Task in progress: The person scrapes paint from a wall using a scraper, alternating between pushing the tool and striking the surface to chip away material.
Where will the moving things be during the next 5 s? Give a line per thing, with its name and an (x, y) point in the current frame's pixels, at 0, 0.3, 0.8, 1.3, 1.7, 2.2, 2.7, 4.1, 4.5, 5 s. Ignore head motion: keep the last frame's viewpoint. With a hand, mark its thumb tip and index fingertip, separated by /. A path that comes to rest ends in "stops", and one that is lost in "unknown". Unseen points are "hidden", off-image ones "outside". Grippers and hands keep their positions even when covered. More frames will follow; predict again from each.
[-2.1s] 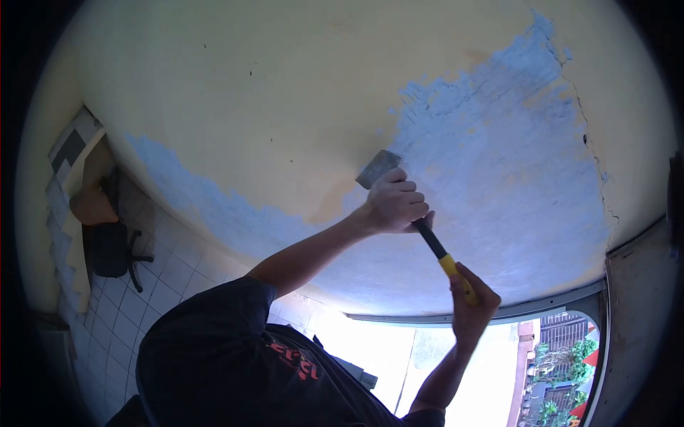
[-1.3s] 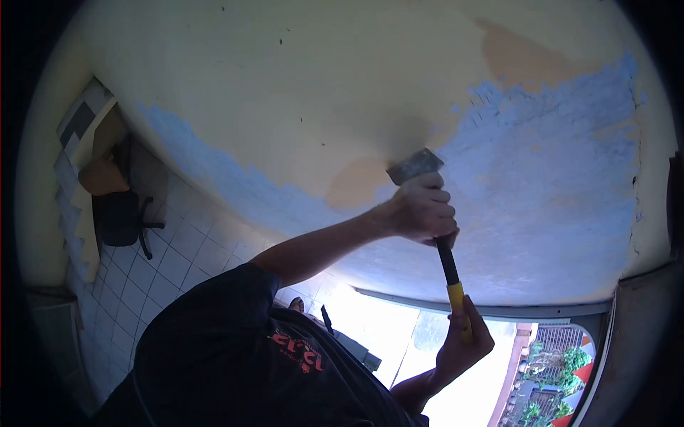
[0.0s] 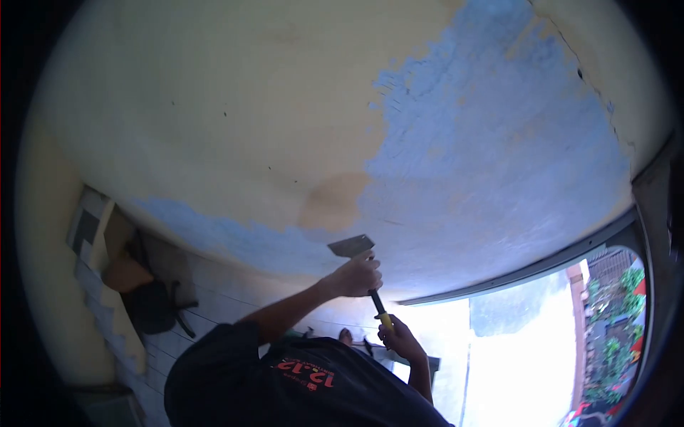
long paint scraper with black and yellow handle: (373, 292) (345, 296) (366, 285) (420, 248) (399, 236) (428, 200) (439, 208) (456, 203) (469, 189) (485, 185)
left hand: (372, 287)/(365, 286) (314, 304)/(330, 289) (247, 317)/(251, 313) (234, 305)/(233, 302) (328, 264)/(327, 256) (449, 211)/(437, 178) (471, 187)/(448, 170) (487, 169)/(463, 161) (496, 155)/(472, 152) (511, 153)/(486, 144)
right hand: (380, 326)/(377, 320) (352, 325)/(346, 328) (355, 315)/(342, 316) (399, 298)/(383, 284) (402, 300)/(376, 273) (418, 256)/(385, 268) (440, 254)/(403, 270) (464, 250)/(420, 271) (474, 244)/(428, 266) (490, 242)/(443, 258)

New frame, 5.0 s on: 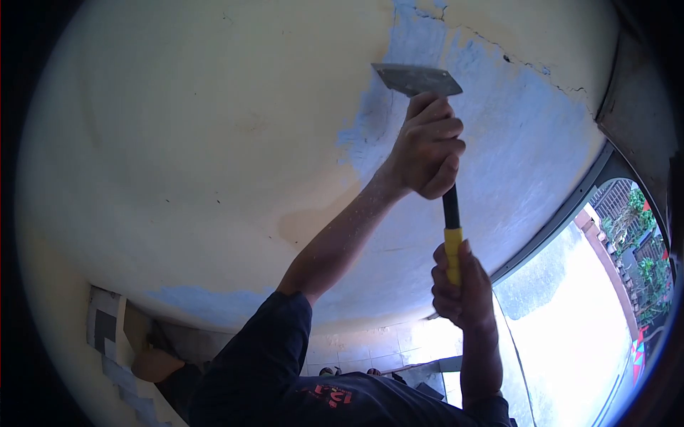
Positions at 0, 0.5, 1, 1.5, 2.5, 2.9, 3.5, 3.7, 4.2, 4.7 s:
long paint scraper with black and yellow handle: (450, 199) (393, 253) (373, 222) (368, 225) (376, 206) (381, 150) (383, 162) (392, 123) (399, 150) (391, 160)
left hand: (461, 167)/(441, 165) (404, 233)/(376, 219) (385, 196)/(358, 182) (376, 192)/(354, 179) (386, 165)/(364, 155) (402, 111)/(368, 104) (409, 117)/(368, 112) (416, 90)/(372, 83) (422, 106)/(381, 103) (410, 120)/(372, 116)
right hand: (471, 241)/(438, 267) (404, 300)/(404, 273) (392, 274)/(386, 244) (384, 275)/(380, 242) (396, 271)/(394, 231) (406, 223)/(397, 185) (411, 228)/(395, 190) (425, 213)/(409, 170) (427, 216)/(411, 179) (419, 225)/(402, 189)

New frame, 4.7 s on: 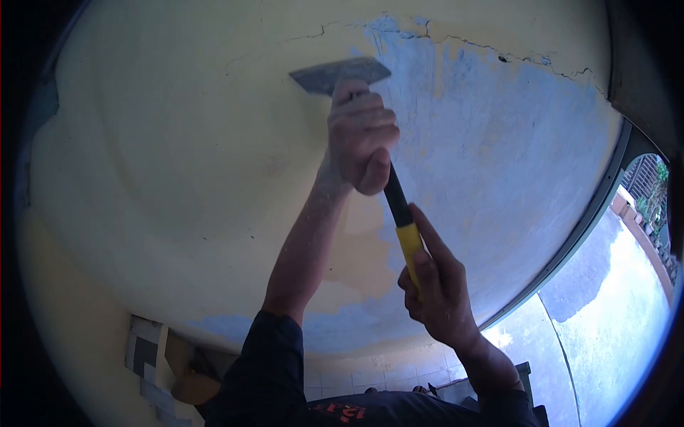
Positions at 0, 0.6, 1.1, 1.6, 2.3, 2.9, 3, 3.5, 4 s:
long paint scraper with black and yellow handle: (393, 190) (393, 183) (396, 192) (395, 168) (411, 184) (454, 244) (449, 269) (389, 308) (378, 290)
left hand: (399, 153)/(373, 149) (397, 141)/(373, 139) (398, 140)/(374, 136) (397, 124)/(371, 119) (402, 125)/(379, 124) (450, 189)/(409, 172) (455, 234)/(420, 211) (395, 293)/(379, 285) (380, 274)/(368, 267)
right hand: (425, 249)/(412, 214) (434, 254)/(419, 211) (437, 256)/(421, 212) (439, 235)/(422, 194) (457, 241)/(434, 198) (495, 303)/(470, 254) (489, 327)/(452, 286) (409, 343)/(396, 323) (396, 322)/(385, 306)

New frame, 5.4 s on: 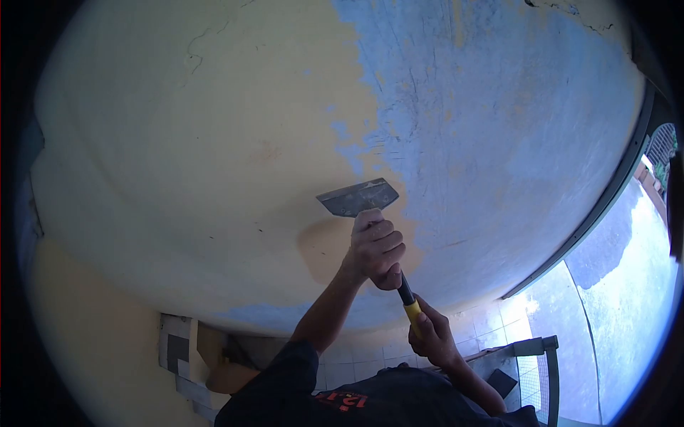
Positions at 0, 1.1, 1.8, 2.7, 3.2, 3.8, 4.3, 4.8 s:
long paint scraper with black and yellow handle: (402, 284) (405, 285) (383, 223) (409, 252) (324, 138) (422, 222) (350, 139) (422, 191)
right hand: (421, 313)/(408, 295) (428, 318)/(414, 295) (417, 272)/(398, 243) (435, 293)/(416, 270) (407, 229)/(377, 186) (456, 267)/(433, 241) (421, 221)/(392, 179) (463, 240)/(434, 211)

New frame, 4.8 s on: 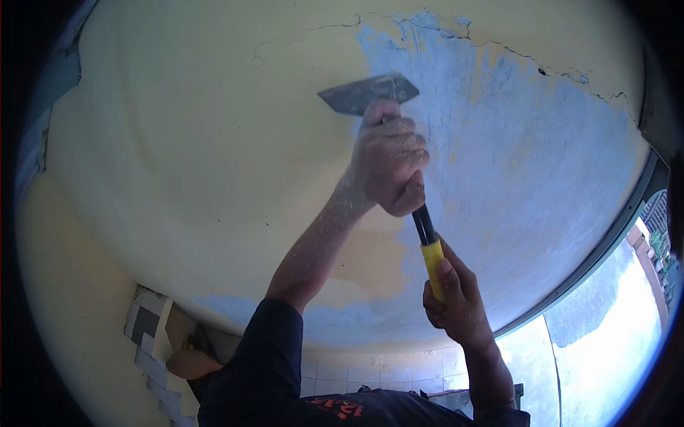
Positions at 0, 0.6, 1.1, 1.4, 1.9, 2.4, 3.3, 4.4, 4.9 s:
long paint scraper with black and yellow handle: (420, 215) (412, 281) (409, 292) (397, 251) (418, 290) (389, 257) (385, 277) (380, 366) (419, 335)
left hand: (431, 174)/(408, 167) (413, 256)/(403, 241) (411, 272)/(401, 263) (395, 228)/(387, 220) (415, 272)/(404, 264) (391, 238)/(381, 229) (387, 256)/(375, 242) (333, 341)/(347, 347) (334, 370)/(332, 368)
right hand: (446, 258)/(426, 235) (429, 322)/(419, 293) (423, 317)/(413, 302) (414, 286)/(406, 266) (434, 318)/(426, 302) (413, 297)/(405, 277) (400, 303)/(389, 285) (396, 381)/(400, 371) (438, 369)/(426, 357)

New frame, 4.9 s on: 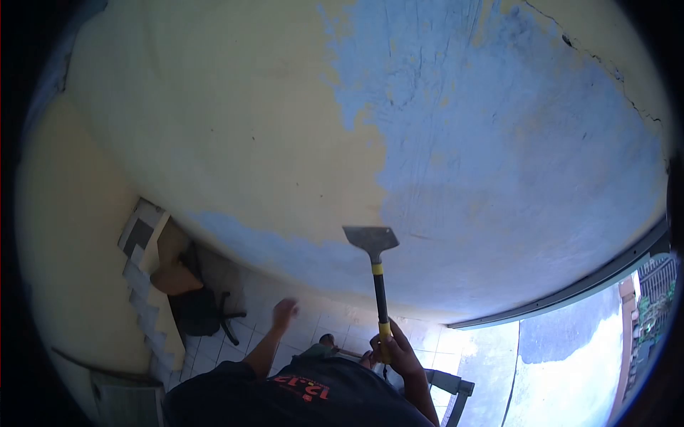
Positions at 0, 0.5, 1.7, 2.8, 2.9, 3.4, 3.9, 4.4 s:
long paint scraper with black and yellow handle: (381, 294) (395, 239) (381, 242) (384, 221) (382, 231) (397, 227) (406, 242) (424, 209)
left hand: (297, 307)/(295, 304) (372, 258)/(383, 223) (396, 212)/(393, 202) (391, 188)/(391, 178) (393, 196)/(390, 185) (410, 197)/(406, 185) (427, 210)/(418, 198) (443, 175)/(429, 163)
right hand: (387, 336)/(381, 319) (397, 298)/(364, 309) (393, 275)/(363, 292) (400, 263)/(367, 284) (401, 265)/(368, 286) (411, 267)/(378, 286) (420, 276)/(388, 294) (435, 257)/(399, 280)

